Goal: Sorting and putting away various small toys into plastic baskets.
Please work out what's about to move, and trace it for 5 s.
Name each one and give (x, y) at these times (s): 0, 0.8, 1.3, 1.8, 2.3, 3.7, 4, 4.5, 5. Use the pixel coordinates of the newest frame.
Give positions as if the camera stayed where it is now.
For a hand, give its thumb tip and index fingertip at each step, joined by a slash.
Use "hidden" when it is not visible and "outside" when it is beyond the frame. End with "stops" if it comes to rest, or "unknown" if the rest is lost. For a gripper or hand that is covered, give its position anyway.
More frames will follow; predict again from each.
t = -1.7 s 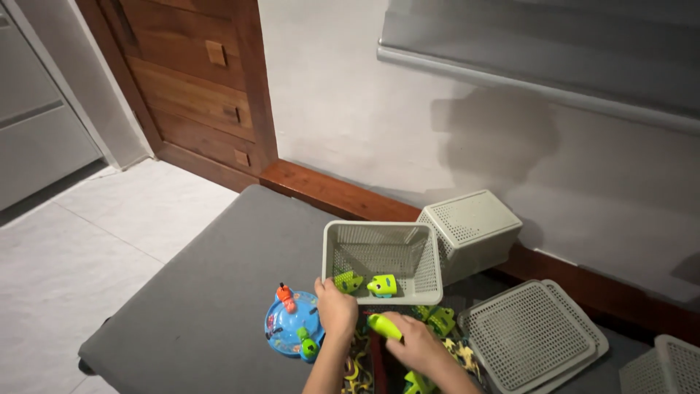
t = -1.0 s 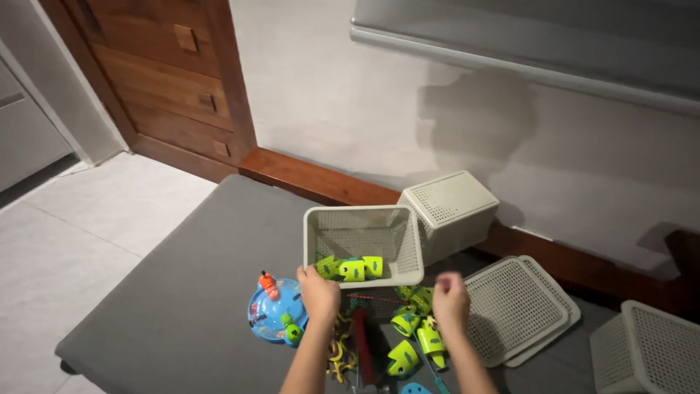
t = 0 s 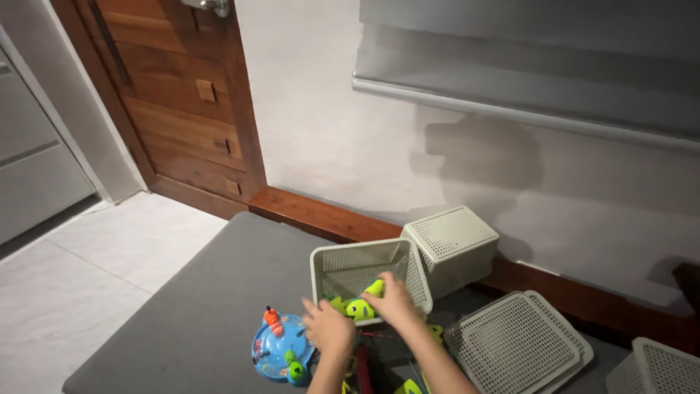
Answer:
lime green toy fish: (374, 289) (389, 294) (389, 294) (389, 294) (389, 294) hidden hidden hidden hidden
lime green toy fish: (434, 318) (448, 307) (365, 296) (352, 298) stops
lime green toy fish: (432, 370) (432, 370) (432, 370) (432, 370) (430, 354) hidden hidden hidden hidden
lime green toy fish: (410, 323) (410, 323) (410, 323) (410, 323) (410, 323) (406, 277) (369, 292) stops
lime green toy fish: (408, 387) (408, 387) (408, 387) (408, 387) (408, 387) (408, 387) (408, 387) (404, 387) (394, 280)
cream and black toy reptile bunch: (447, 358) (447, 358) (447, 358) (443, 347) (435, 369) stops
left hand: (340, 315)/(323, 304) (357, 312)/(358, 316) (353, 313)/(359, 312) (355, 314)/(357, 318) (357, 317)/(358, 320) stops
right hand: (366, 293)/(384, 274) (435, 314)/(452, 300) (362, 298)/(374, 277) (444, 364)/(445, 352) (431, 368)/(436, 347) (399, 280)/(416, 268) (377, 309)/(391, 282) outside/(400, 365) (390, 290)/(391, 277)

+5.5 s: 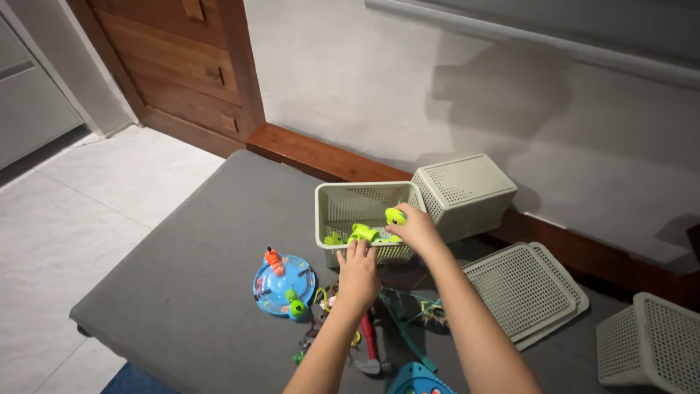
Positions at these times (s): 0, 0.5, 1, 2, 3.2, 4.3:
lime green toy fish: (396, 217) (377, 235) (377, 235) (377, 235) (377, 235) hidden
teal toy fishing rod: (402, 328) (388, 305) (401, 305) (422, 266) (432, 257) (362, 204)
left hand: (372, 273)/(371, 248) (361, 299)/(359, 280) (363, 302)/(358, 289) (416, 286)/(421, 284) (387, 263)/(395, 260) (336, 187)/(349, 187)
right hand: (384, 232)/(394, 215) (398, 319)/(402, 300) (414, 309)/(417, 307) (432, 287)/(430, 287) (441, 241)/(472, 222) (380, 209)/(377, 202)

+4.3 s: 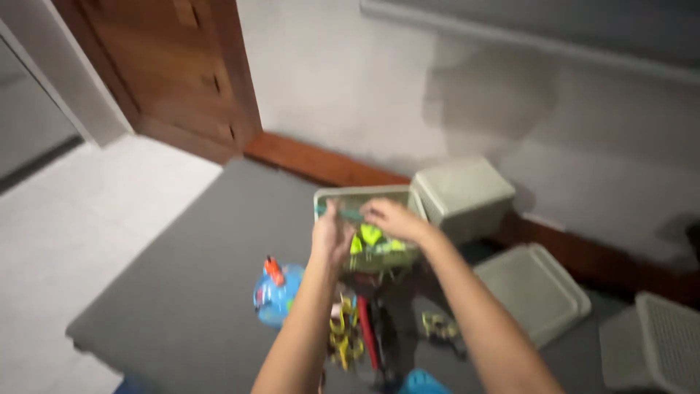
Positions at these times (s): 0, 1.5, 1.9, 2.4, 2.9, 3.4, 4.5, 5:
teal toy fishing rod: (348, 213) (384, 249) (373, 241) stops
light blue toy fishing rod: hidden hidden hidden hidden hidden (358, 321) (375, 271) (380, 263)
red-handled toy hammer: (369, 334) (369, 334) (369, 334) (369, 334) (350, 343) (368, 344) stops
left hand: (324, 196)/(337, 196) (370, 259)/(365, 250) (276, 270)/(280, 255) (343, 315)/(324, 295) (331, 326)/(321, 311) (327, 326)/(318, 305) (353, 307)/(356, 313) (345, 304)/(347, 296)
right hand: (368, 217)/(366, 210) (467, 259)/(467, 253) (389, 250)/(383, 248) (370, 319)/(379, 303) (363, 314)/(356, 306) (364, 317)/(355, 302) (399, 270)/(392, 262) (397, 263)/(390, 254)

